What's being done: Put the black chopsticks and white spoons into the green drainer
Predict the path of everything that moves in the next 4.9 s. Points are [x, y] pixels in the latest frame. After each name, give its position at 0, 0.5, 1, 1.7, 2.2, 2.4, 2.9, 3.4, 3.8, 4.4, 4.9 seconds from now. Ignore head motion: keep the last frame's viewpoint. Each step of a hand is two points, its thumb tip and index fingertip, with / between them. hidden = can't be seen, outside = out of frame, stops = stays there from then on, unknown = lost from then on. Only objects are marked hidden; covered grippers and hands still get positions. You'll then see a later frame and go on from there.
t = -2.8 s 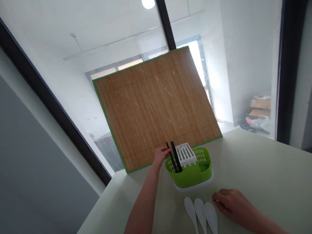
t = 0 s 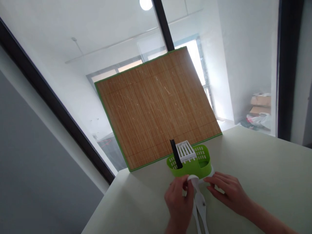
white spoon: [196, 189] [169, 154] [171, 158] [172, 158] [172, 158] [172, 158] [172, 158] [172, 158] hidden hidden hidden
white spoon: [202, 210] [202, 210] [202, 210] [202, 210] [208, 203] [209, 196] [213, 202] [169, 152] [172, 156] [172, 159] [172, 159]
left hand: [188, 181]/[189, 179] [163, 147]/[163, 147] [168, 154]/[168, 156] [164, 169]/[160, 165] [180, 181]/[180, 178] [189, 187]/[190, 182] [203, 192]/[206, 187] [159, 151]/[157, 148] [166, 151]/[165, 151] [165, 160]/[162, 157] [190, 194]/[190, 195]
right hand: [209, 187]/[205, 182] [208, 191]/[209, 195] [205, 196]/[210, 202] [206, 197]/[204, 197] [205, 184]/[206, 189] [209, 179]/[207, 179] [213, 189]/[209, 186] [214, 189]/[212, 189] [212, 191]/[210, 191] [209, 191]/[209, 194] [206, 210]/[204, 215]

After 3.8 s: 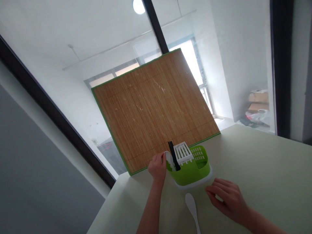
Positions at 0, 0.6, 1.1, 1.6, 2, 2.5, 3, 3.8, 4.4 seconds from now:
white spoon: [193, 210] [193, 210] [194, 212] [195, 206] [197, 204] [173, 181] [166, 159] [169, 161] [169, 161]
left hand: [164, 154]/[163, 154] [163, 163]/[160, 160] [189, 197]/[190, 198] [183, 192]/[184, 191] [189, 201]/[191, 196] [161, 177]/[161, 174] [158, 154]/[158, 154] [164, 159]/[163, 162] [200, 208]/[198, 221]
right hand: [210, 193]/[207, 194] [207, 193]/[207, 196] [205, 212]/[203, 218] [197, 212]/[202, 218] [196, 209]/[204, 216] [199, 211]/[195, 208] [201, 214]/[195, 209] [203, 219]/[197, 220] [206, 185]/[202, 178]

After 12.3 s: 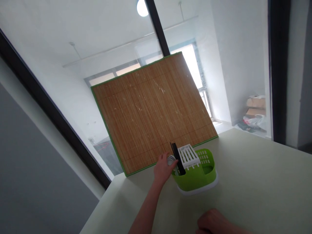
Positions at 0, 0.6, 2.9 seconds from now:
left hand: [175, 160]/[168, 153] [177, 161]/[173, 158] [114, 222]/[111, 219]
right hand: [199, 233]/outside outside outside

